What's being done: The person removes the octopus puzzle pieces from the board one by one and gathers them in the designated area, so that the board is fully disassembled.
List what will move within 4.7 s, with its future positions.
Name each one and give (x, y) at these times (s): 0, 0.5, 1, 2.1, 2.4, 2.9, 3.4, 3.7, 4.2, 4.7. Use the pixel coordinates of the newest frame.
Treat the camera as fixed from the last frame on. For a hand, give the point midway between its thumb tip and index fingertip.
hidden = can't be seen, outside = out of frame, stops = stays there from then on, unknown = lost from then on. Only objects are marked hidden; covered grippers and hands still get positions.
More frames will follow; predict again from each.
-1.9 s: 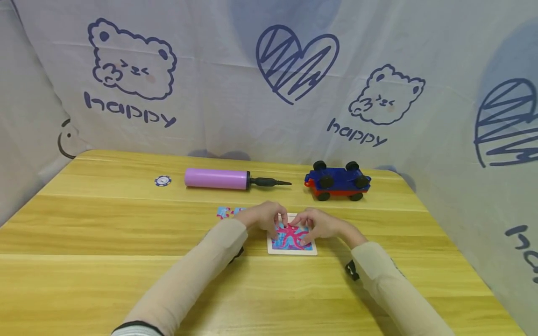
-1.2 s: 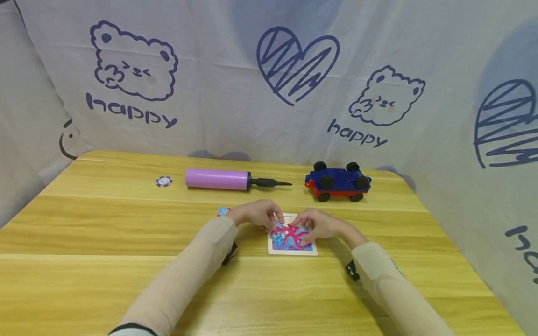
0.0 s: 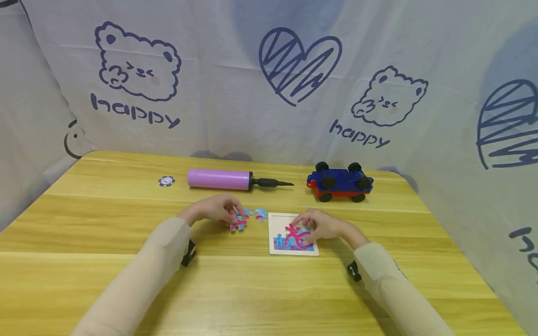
blue puzzle piece with pink tentacle: (238, 224) (225, 224) (220, 228) stops
left hand: (239, 217) (227, 217) (223, 220) (233, 215) (238, 216) (249, 215) (265, 216) (275, 218) (284, 222) (286, 225)

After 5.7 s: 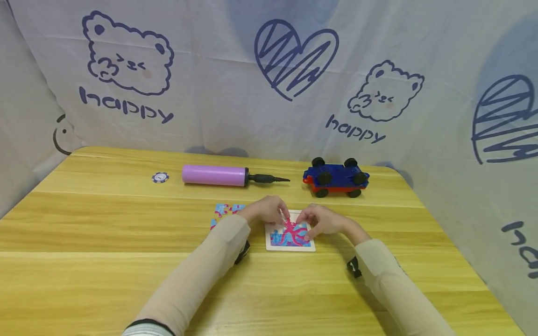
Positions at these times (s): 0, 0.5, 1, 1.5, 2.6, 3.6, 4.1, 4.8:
pink octopus body puzzle piece: (290, 228) (290, 227) (290, 227) (288, 224) (275, 218) (243, 219) (237, 223) (237, 225)
left hand: (283, 220) (284, 218) (285, 218) (286, 216) (274, 208) (243, 208) (235, 213) (235, 214)

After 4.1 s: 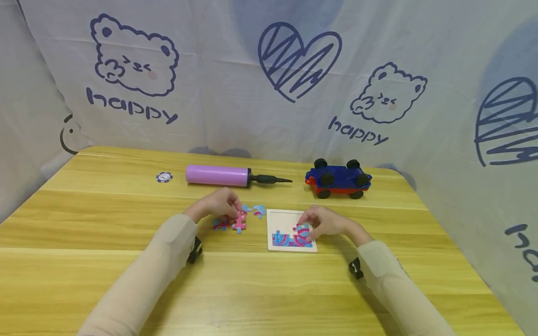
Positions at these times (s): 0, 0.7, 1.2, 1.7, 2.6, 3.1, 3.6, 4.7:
left hand: (238, 213) (238, 214) (243, 212) (256, 213) (279, 218) (286, 223) (292, 223) (295, 225)

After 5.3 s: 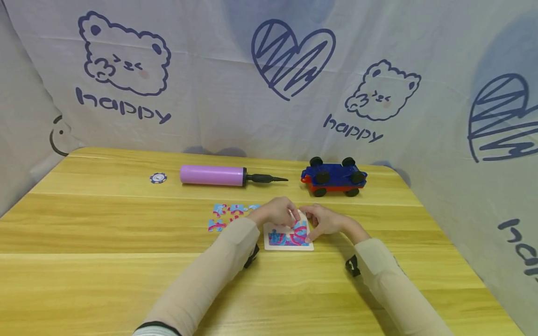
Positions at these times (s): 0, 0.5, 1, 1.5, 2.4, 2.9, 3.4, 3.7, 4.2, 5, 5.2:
blue puzzle piece with pink arc: (300, 228) (300, 227) (297, 225) (283, 223) (253, 221) (252, 225) (252, 225) (252, 225) (252, 225) hidden hidden
left hand: (292, 221) (293, 221) (290, 218) (278, 214) (250, 213) (248, 216) (248, 215) (255, 214) (266, 217) (273, 228) (274, 229)
right hand: (298, 222) (297, 222) (298, 222) (300, 221) (300, 220) (299, 221) (296, 222) (294, 226) (295, 232) stops

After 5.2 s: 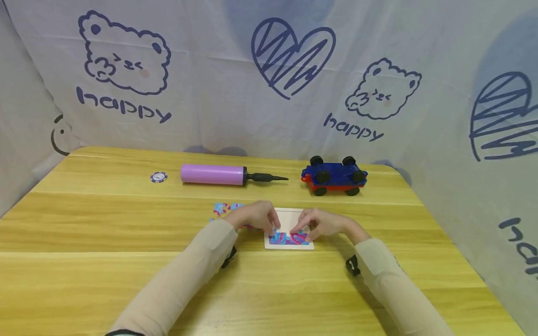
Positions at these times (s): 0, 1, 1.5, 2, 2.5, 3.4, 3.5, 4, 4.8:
blue and purple corner puzzle piece: (276, 238) (276, 238) (276, 237) (276, 237) (276, 236) (270, 235) (265, 233) (248, 231) (220, 235)
left hand: (274, 228) (271, 228) (271, 228) (271, 231) (271, 230) (266, 222) (262, 222) (246, 219) (220, 224)

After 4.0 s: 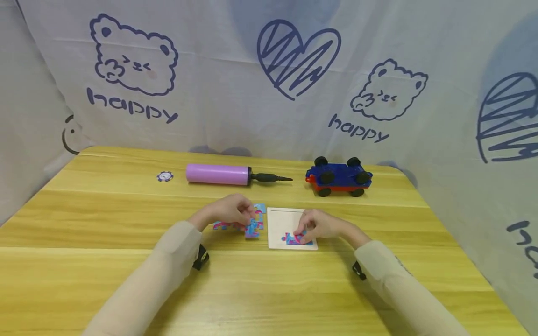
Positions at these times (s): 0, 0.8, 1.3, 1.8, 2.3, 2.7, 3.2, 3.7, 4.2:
blue and purple corner puzzle piece: (252, 231) (224, 234) (217, 241) (218, 242) (219, 241) (219, 241) (219, 241) hidden hidden
left hand: (251, 219) (224, 223) (219, 229) (221, 225) (234, 223) (246, 222) (266, 222) (279, 223) (282, 229)

